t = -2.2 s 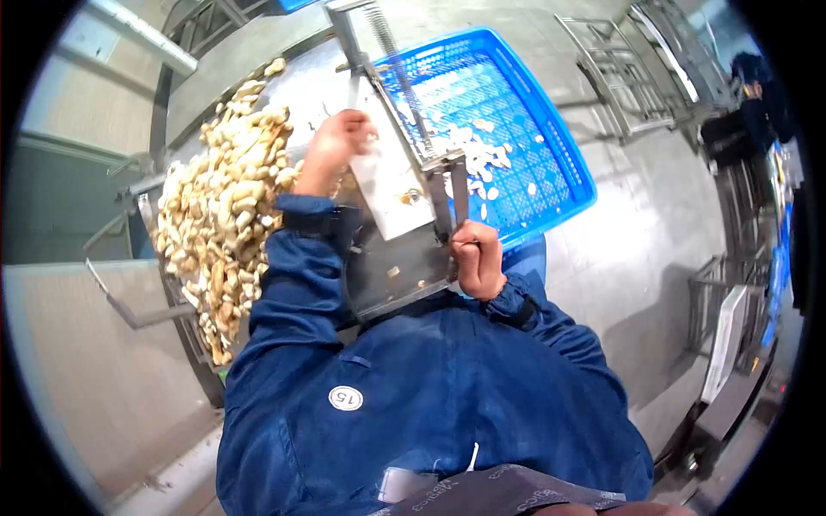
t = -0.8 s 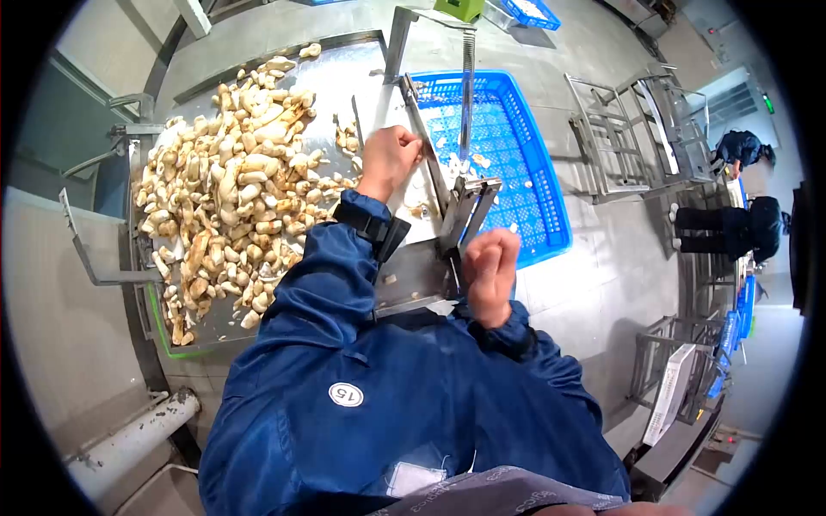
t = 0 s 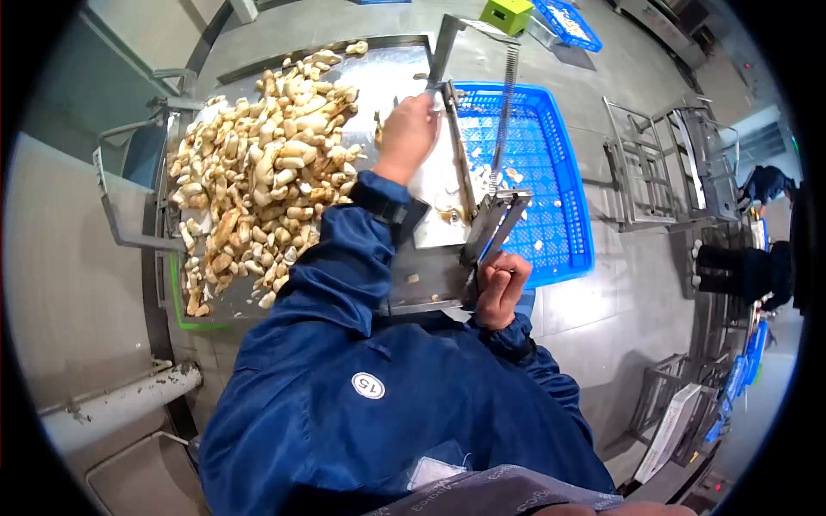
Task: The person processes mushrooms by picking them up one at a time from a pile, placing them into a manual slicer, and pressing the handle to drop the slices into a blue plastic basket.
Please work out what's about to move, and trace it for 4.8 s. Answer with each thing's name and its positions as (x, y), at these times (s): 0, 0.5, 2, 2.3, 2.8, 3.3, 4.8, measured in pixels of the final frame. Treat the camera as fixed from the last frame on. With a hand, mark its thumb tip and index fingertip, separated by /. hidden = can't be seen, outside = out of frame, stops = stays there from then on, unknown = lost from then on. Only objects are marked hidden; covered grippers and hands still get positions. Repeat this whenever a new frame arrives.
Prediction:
small pale mushroom: hidden (381, 116) (459, 154) (461, 153) hidden hidden hidden
small pale mushroom: hidden hidden hidden hidden hidden (443, 140) (463, 132)
left hand: (438, 110)/(431, 104) (384, 127)/(381, 120) (457, 153)/(452, 144) (460, 159)/(456, 149) (432, 109)/(432, 97) (444, 146)/(438, 134) (478, 134)/(478, 121)
right hand: (498, 270)/(498, 264) (497, 272)/(496, 264) (532, 231)/(525, 223) (502, 272)/(498, 268) stops

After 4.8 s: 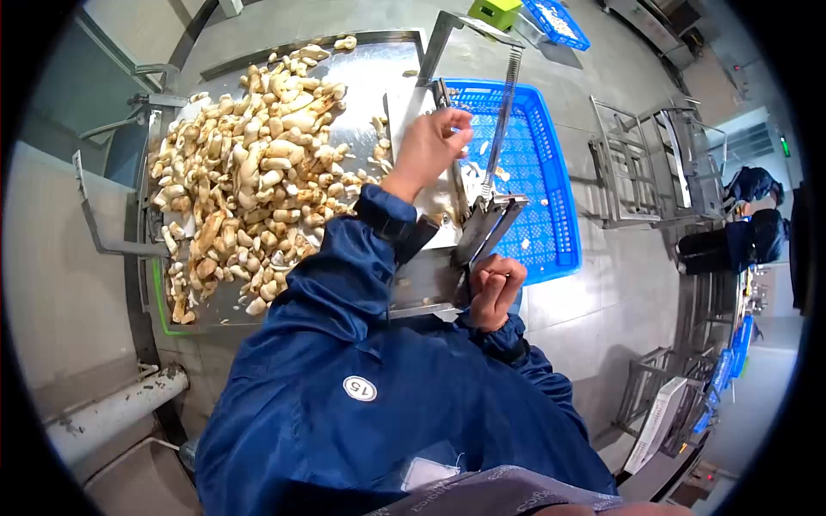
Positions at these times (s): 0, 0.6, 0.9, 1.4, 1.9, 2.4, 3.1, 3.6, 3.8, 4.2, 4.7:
small pale mushroom: hidden (382, 119) (429, 134) (448, 150) (450, 150) (451, 151) hidden hidden hidden hidden hidden
small pale mushroom: hidden hidden hidden hidden hidden hidden (343, 113) (446, 149) stops
left hand: (473, 135)/(472, 122) (383, 128)/(384, 116) (427, 141)/(428, 131) (447, 150)/(441, 146) (450, 152)/(445, 149) (453, 149)/(449, 154) (358, 135)/(349, 135) (442, 150)/(442, 139) (442, 150)/(438, 143) (448, 148)/(441, 147) (449, 150)/(443, 147)
right hand: (494, 275)/(493, 268) (493, 275)/(492, 267) (490, 274)/(489, 266) (492, 273)/(491, 265) (494, 274)/(491, 266) (492, 273)/(491, 267) (485, 274)/(488, 263) (487, 275)/(489, 265) (498, 267)/(499, 258) (494, 269)/(491, 267) (511, 263)/(506, 254)

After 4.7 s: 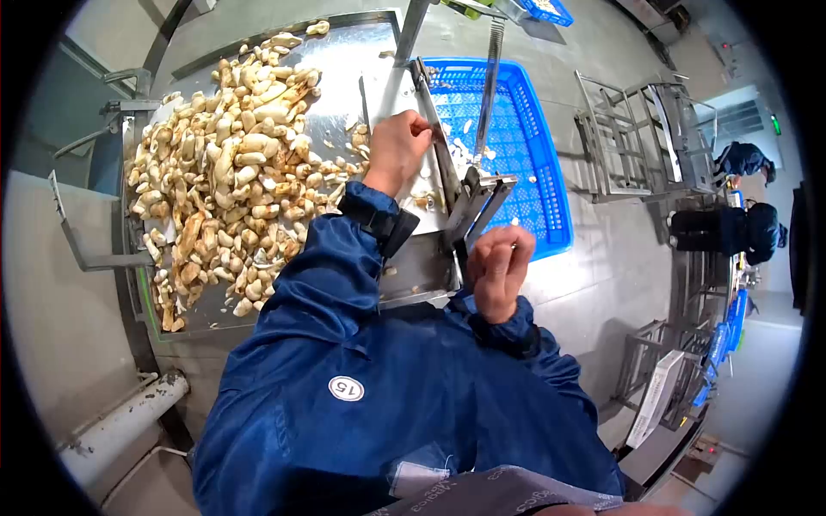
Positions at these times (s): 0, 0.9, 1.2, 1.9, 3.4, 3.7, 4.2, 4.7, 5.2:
small pale mushroom: hidden hidden (336, 130) (425, 124) (432, 132) (431, 140) hidden hidden hidden
left hand: (430, 131)/(425, 128) (314, 142)/(316, 142) (336, 138)/(337, 123) (425, 129)/(419, 124) (427, 130)/(429, 128) (435, 125)/(434, 127) (342, 130)/(335, 113) (321, 140)/(331, 125) (419, 126)/(405, 115)
right hand: (502, 249)/(496, 239) (478, 257)/(478, 250) (476, 258)/(479, 248) (492, 246)/(491, 239) (490, 253)/(488, 244) (471, 259)/(475, 249) (471, 263)/(478, 248) (472, 259)/(474, 249) (476, 259)/(478, 249)

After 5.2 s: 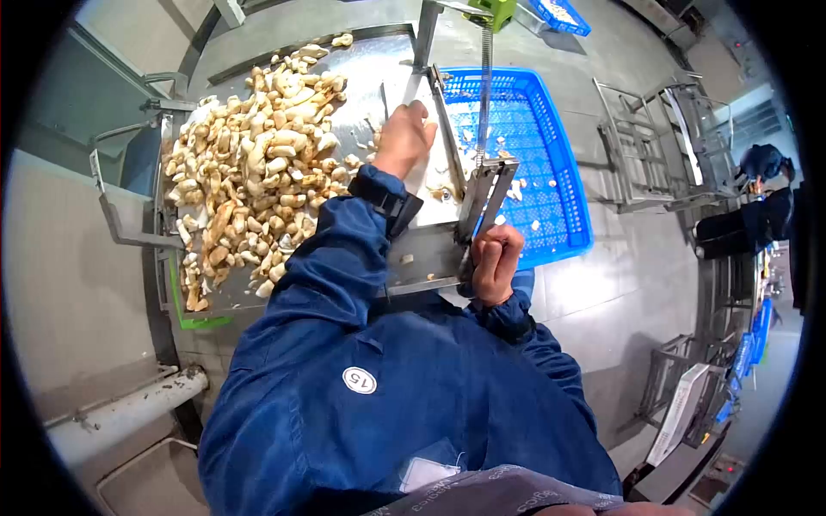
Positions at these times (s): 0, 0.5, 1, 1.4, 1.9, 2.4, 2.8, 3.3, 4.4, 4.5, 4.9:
small pale mushroom: (427, 121) (445, 134) (448, 137) (449, 135) hidden hidden hidden hidden hidden hidden hidden
left hand: (434, 124)/(422, 115) (440, 132)/(437, 131) (444, 132)/(439, 134) (445, 129)/(443, 133) (407, 119)/(409, 109) (367, 126)/(364, 124) (444, 125)/(442, 121) (439, 130)/(438, 128) (442, 124)/(443, 126) (447, 120)/(447, 123) (375, 140)/(372, 125)
right hand: (486, 243)/(488, 233) (511, 204)/(507, 201) (510, 214)/(506, 215) (504, 227)/(500, 225) (491, 238)/(492, 232) (485, 241)/(488, 231) (487, 243)/(490, 234) (509, 212)/(505, 212) (491, 242)/(489, 237) (487, 243)/(487, 236) (482, 244)/(486, 233)

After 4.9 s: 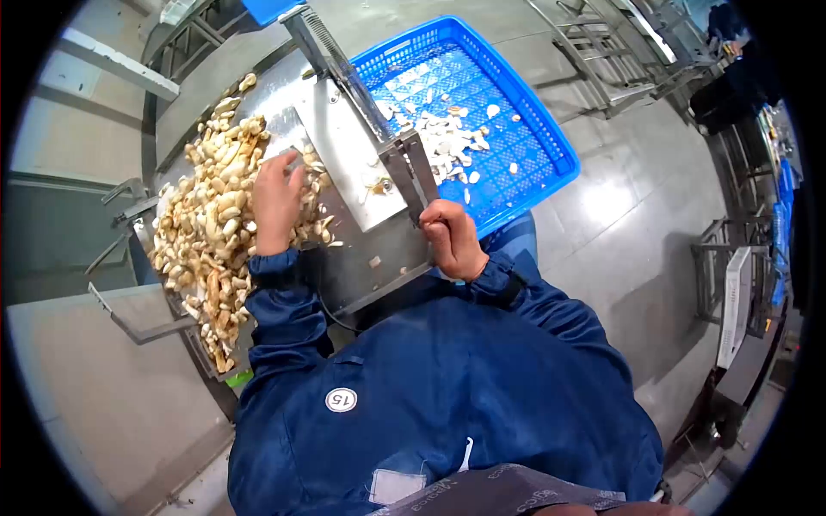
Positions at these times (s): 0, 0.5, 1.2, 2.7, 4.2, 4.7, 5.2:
metal slicer lever with blade: (408, 164) (412, 168) (410, 167) (384, 177) (407, 179) (411, 172) (411, 166)
small pale mushroom: hidden hidden (302, 145) (364, 128) (366, 130) hidden hidden
left hand: (297, 166)/(290, 154) (262, 206)/(261, 202) (303, 140)/(310, 139) (363, 131)/(362, 128) (363, 129)/(368, 133) (282, 185)/(283, 171) (343, 129)/(340, 129)
right hand: (425, 227)/(425, 214) (431, 224)/(428, 213) (429, 223)/(427, 211) (423, 182)/(415, 184) (436, 221)/(435, 211) stops

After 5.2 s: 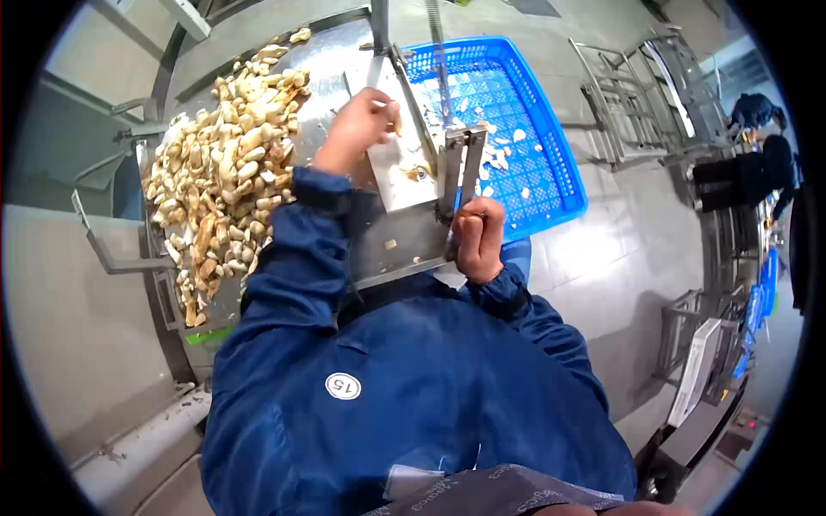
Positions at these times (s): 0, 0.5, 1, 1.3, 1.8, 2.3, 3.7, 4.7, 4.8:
metal slicer lever with blade: (461, 160) (454, 162) (435, 154) (456, 165) (455, 165) (440, 153) (461, 160) (444, 159) (432, 152)
small pale mushroom: (392, 120) (403, 105) (412, 113) (410, 108) (412, 108) (415, 114) hidden hidden hidden
small pale mushroom: hidden hidden hidden hidden hidden hidden (344, 126) (412, 113) (415, 114)
left hand: (397, 108)/(390, 106) (406, 105)/(396, 99) (405, 106)/(400, 107) (410, 106)/(403, 111) (409, 107)/(405, 107) (411, 106)/(408, 106) (345, 134)/(342, 124) (407, 104)/(402, 106) (410, 105)/(404, 106)
right hand: (465, 218)/(465, 209) (473, 203)/(474, 195) (488, 145)/(478, 132) (470, 211)/(467, 209) (480, 198)/(476, 197) (484, 162)/(478, 159) (463, 217)/(467, 206) (484, 177)/(479, 175) (487, 150)/(479, 145)

